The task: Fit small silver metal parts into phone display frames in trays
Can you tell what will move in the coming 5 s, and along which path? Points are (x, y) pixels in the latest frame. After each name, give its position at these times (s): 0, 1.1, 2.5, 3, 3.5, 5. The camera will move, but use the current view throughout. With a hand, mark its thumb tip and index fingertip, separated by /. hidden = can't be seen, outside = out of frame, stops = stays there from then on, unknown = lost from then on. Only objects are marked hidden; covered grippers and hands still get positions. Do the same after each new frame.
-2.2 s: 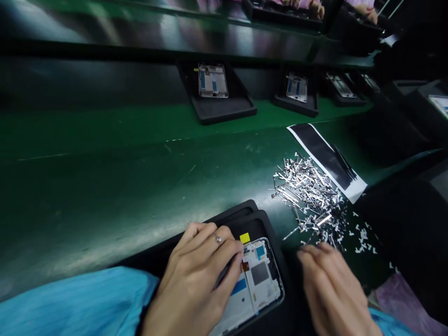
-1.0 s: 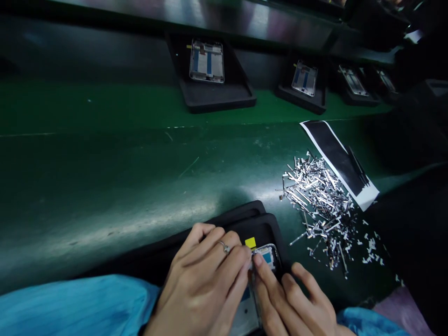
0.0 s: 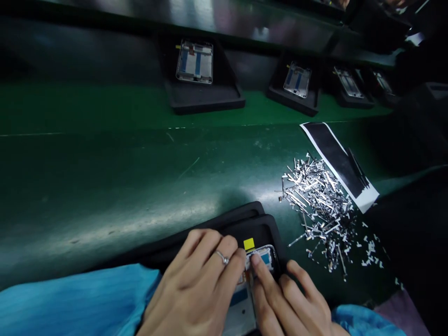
small silver metal strip: hidden hidden hidden hidden (339, 228) (342, 219)
left hand: (230, 271)/(248, 263) (220, 256)/(220, 254) unknown
right hand: (264, 294)/(255, 293) (250, 298)/(249, 299) (320, 246)/(315, 229) (339, 238)/(325, 242) (345, 237)/(333, 245) (349, 230)/(344, 218)

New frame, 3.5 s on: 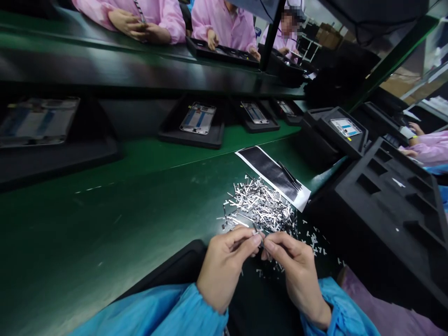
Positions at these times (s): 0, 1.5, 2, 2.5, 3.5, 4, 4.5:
black tray with phone display frame: (46, 135) hidden hidden outside stops
small silver metal strip: (262, 239) (273, 227) (264, 250) (236, 300) (226, 331) outside (177, 324)
right hand: (268, 244)/(261, 256) (278, 235)/(274, 225) (268, 251)/(261, 255) (239, 312)/(241, 317) (227, 327)/outside (258, 293)/(255, 310) (305, 269)/(303, 260)

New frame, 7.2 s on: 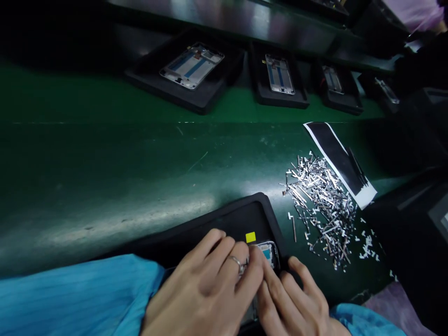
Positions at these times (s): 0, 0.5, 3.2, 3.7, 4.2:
black tray with phone display frame: (188, 70) (188, 70) hidden hidden (232, 271)
small silver metal strip: hidden hidden (326, 221) (350, 252) (343, 240)
left hand: (244, 269)/(261, 257) (228, 260)/(247, 257) unknown
right hand: (262, 292)/(258, 291) (260, 289)/(251, 284) (334, 228)/(322, 224) (357, 231)/(343, 234) (351, 245)/(339, 246)

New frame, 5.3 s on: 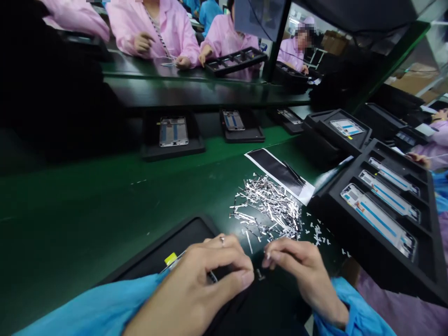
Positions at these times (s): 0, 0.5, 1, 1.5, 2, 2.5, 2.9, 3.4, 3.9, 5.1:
small silver metal strip: (255, 274) (173, 255) (183, 274) (186, 278) (183, 276) (183, 276) (182, 278) (186, 278) (184, 276) (181, 280)
left hand: (250, 264)/(247, 290) (163, 252)/(173, 265) (169, 273)/(178, 290) (176, 279)/(180, 293) (174, 273)/(180, 289) (166, 282)/(172, 299) (157, 288)/(178, 290) (158, 286)/(179, 293) (157, 285)/(183, 289) (154, 302)/(182, 290)
right hand: (275, 253)/(269, 264) (299, 244)/(297, 236) (202, 303)/(202, 304) (198, 317)/(202, 315) (199, 307)/(194, 307) (196, 311)/(192, 307) (200, 320)/(196, 313) (205, 319)/(197, 309) (191, 320)/(192, 312) (196, 304)/(194, 310)

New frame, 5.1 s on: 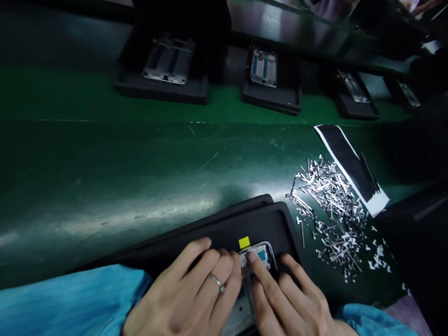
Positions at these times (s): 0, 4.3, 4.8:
small silver metal strip: hidden (380, 320) (361, 319)
right hand: (269, 299)/(256, 293) (398, 312)/(377, 326) outside

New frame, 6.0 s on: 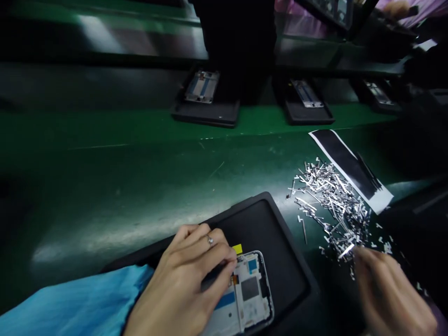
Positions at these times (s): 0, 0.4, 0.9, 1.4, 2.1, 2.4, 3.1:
left hand: (236, 256)/(234, 268) (229, 257)/(231, 271) (227, 258)/(232, 277) (225, 255)/(234, 275) (219, 269)/(238, 263) (212, 267)/(228, 276) (201, 251)/(209, 258)
right hand: (355, 268)/(351, 253) (256, 311)/(244, 299) (251, 308)/(244, 293) (251, 307)/(242, 287) (244, 300)/(241, 293) (253, 297)/(242, 292) (241, 298)/(235, 287)

